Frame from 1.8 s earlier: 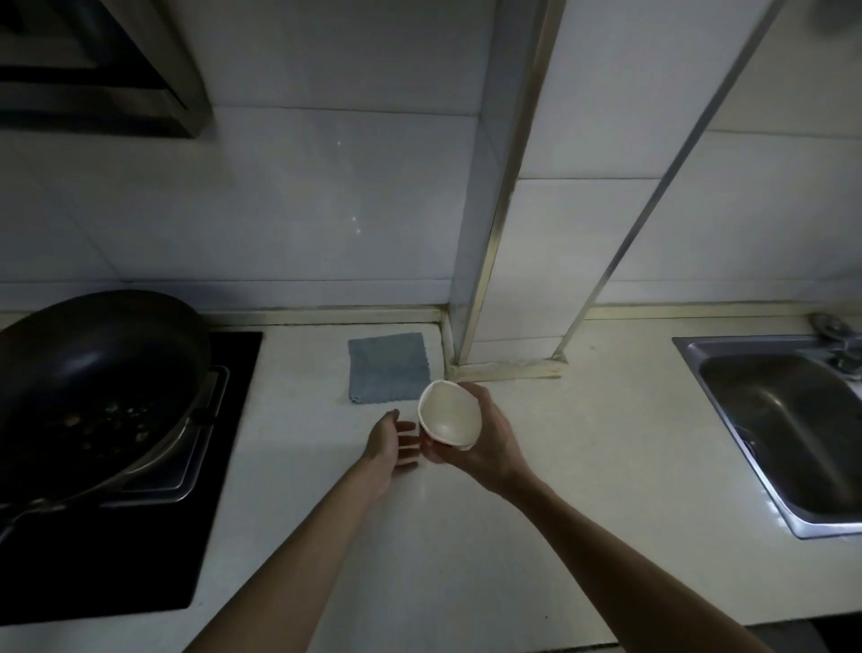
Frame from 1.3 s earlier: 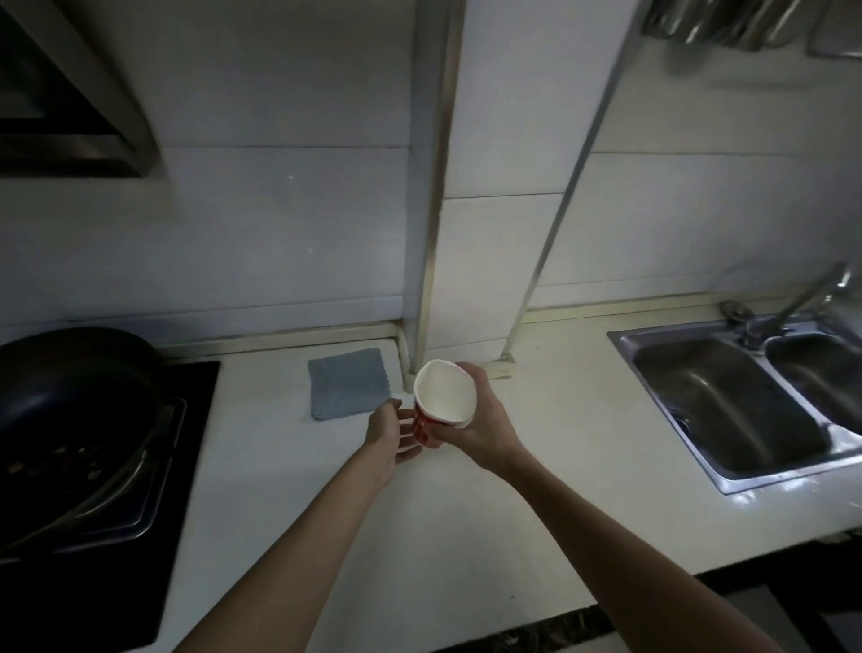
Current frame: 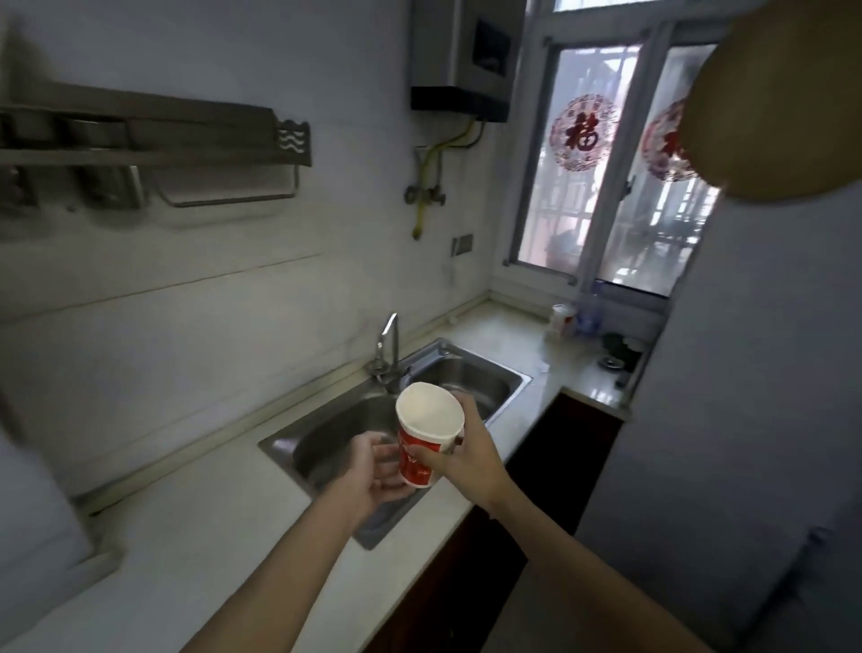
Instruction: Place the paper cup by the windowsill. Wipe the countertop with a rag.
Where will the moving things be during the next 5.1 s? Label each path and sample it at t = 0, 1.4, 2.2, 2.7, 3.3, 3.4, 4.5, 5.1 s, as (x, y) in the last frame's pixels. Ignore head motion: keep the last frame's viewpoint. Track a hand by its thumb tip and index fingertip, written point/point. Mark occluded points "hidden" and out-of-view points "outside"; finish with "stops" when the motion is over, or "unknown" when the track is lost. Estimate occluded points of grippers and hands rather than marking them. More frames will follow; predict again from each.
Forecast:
red and white paper cup: (427, 432) (626, 335) (578, 308) (563, 320) (553, 339) (553, 341) stops
left hand: (383, 443)/(405, 453) (597, 336)/(606, 347) (553, 314)/(561, 322) (540, 325)/(551, 330) (536, 338)/(545, 346) (536, 339)/(545, 346) (539, 321)/(531, 321) (528, 270)/(518, 272)
right hand: (410, 453)/(439, 397) (616, 337)/(638, 316) (570, 308)/(582, 296) (557, 318)/(568, 313) (548, 344)/(560, 331) (547, 346)/(559, 332) (571, 347)/(576, 337) (561, 273)/(560, 267)

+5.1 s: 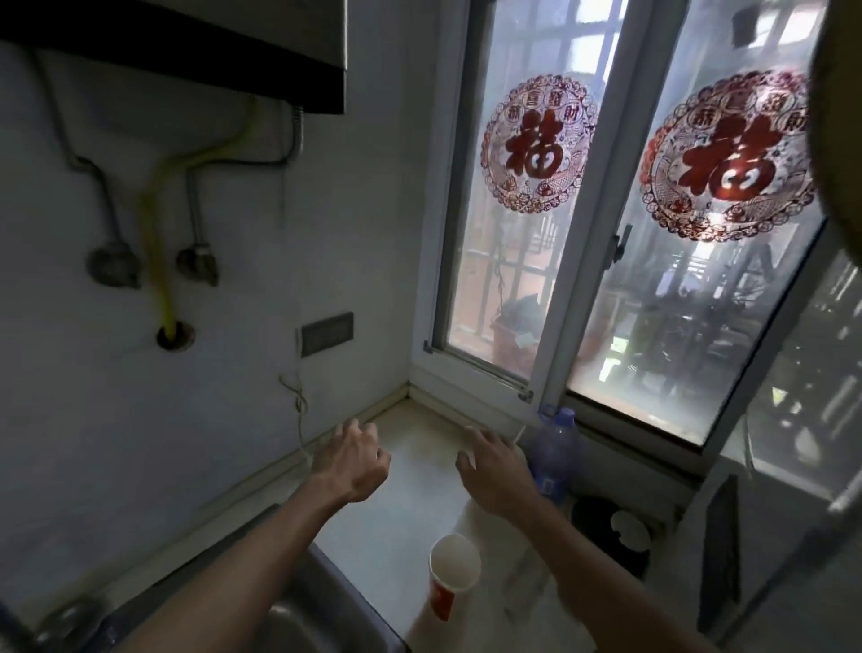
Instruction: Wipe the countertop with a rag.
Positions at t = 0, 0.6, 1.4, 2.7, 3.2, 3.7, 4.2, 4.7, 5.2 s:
left hand: (380, 443)/(369, 437) (221, 504)/(203, 496) unknown
right hand: (458, 449)/(464, 424) (312, 499)/(320, 466) unknown

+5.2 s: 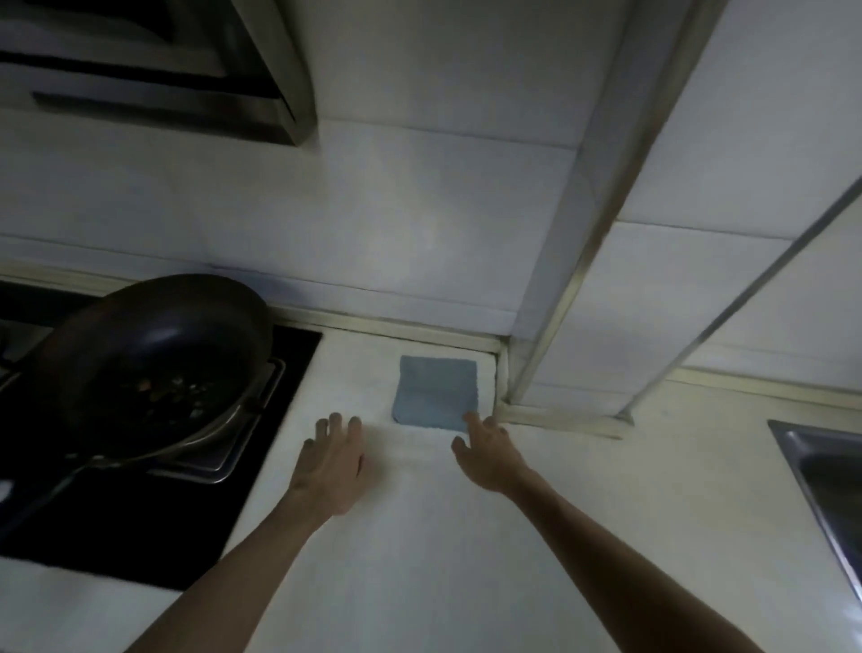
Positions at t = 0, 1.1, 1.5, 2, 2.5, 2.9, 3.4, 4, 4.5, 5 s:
blue-gray folded rag: (436, 393) (437, 391) (435, 396) (446, 521) (424, 455) (438, 536) (477, 467) (439, 557) (440, 475) (413, 545)
left hand: (361, 454)/(354, 423) (331, 476)/(331, 436) stops
right hand: (454, 436)/(467, 413) (420, 379)/(448, 354) (400, 389)/(420, 358) (404, 524)/(425, 478) (378, 450)/(407, 411) (393, 536)/(420, 486) (430, 452)/(466, 418) (392, 556)/(420, 506) (393, 465)/(427, 426) (366, 553)/(389, 499)

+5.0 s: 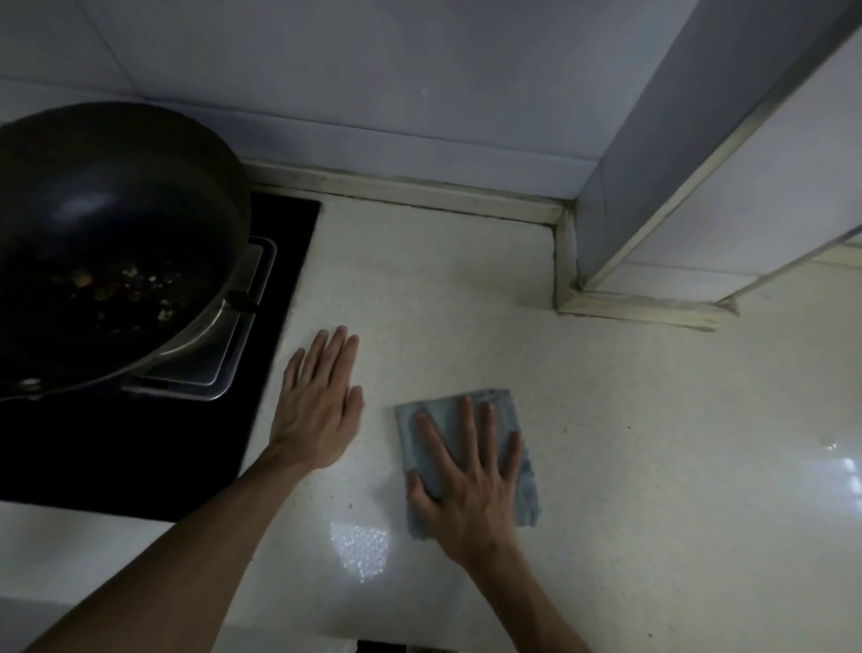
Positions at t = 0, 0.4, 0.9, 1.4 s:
blue-gray folded rag: (466, 463) (509, 365) (491, 290) (491, 280)
right hand: (410, 475)/(433, 413) (454, 359)/(485, 310) (441, 285)/(466, 241) (441, 278)/(467, 234)

